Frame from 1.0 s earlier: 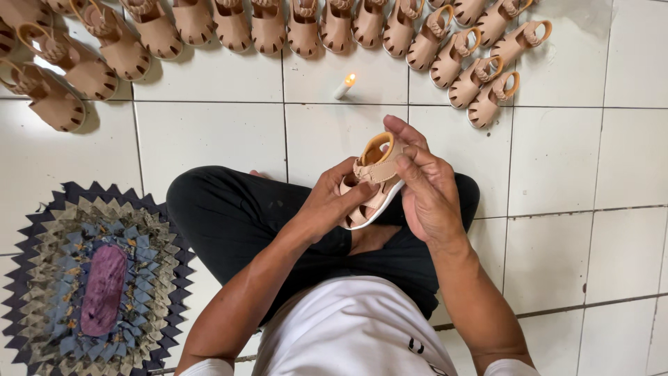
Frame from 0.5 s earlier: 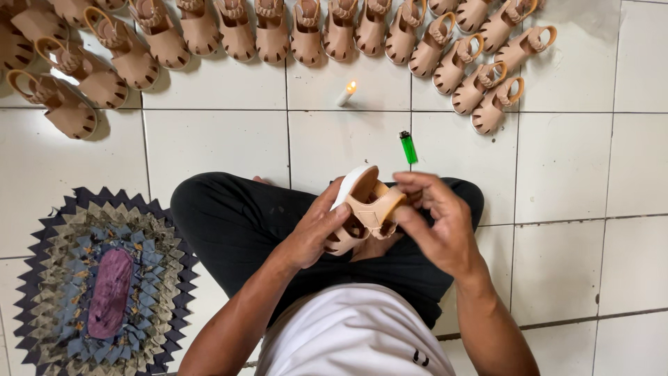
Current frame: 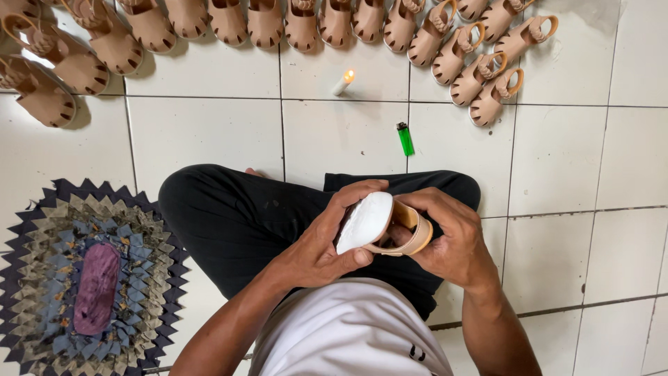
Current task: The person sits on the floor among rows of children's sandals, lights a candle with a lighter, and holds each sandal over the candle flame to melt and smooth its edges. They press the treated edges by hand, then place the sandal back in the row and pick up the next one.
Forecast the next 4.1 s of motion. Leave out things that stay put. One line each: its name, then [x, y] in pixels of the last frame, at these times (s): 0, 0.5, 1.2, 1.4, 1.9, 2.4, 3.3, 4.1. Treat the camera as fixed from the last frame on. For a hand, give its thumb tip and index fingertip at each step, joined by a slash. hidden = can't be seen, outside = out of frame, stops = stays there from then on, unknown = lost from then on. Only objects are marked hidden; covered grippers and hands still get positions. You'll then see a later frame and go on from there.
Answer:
tan child's sandal with white sole: [382, 225] [389, 231] [358, 222] [355, 227] [365, 213] [344, 191] [331, 193] [339, 185]
left hand: [370, 257]/[375, 189] [377, 265]/[385, 198] [381, 307]/[377, 237] [376, 320]/[372, 249] [358, 296]/[360, 224] [310, 220]/[320, 181] [326, 205]/[326, 161] [338, 185]/[339, 154]
right hand: [388, 229]/[402, 199] [396, 226]/[403, 215] [385, 272]/[397, 253] [379, 276]/[389, 262] [367, 257]/[377, 239] [348, 199]/[345, 186] [362, 195]/[362, 177] [353, 182]/[351, 184]

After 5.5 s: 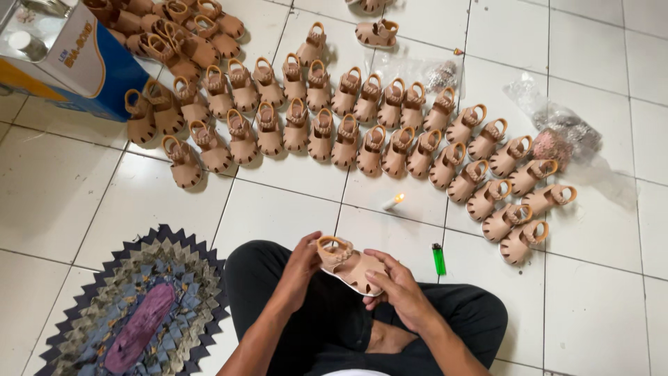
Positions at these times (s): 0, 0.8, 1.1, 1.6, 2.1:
tan child's sandal with white sole: [351, 266] [404, 31] stops
left hand: [311, 240]/[325, 234] [314, 243]/[327, 241] [319, 244]/[329, 242] [305, 243]/[312, 243] [287, 235]/[292, 241]
right hand: [370, 267]/[366, 247] [453, 282]/[459, 271] [452, 289]/[459, 282] [468, 281]/[476, 276] [537, 229]/[553, 228]

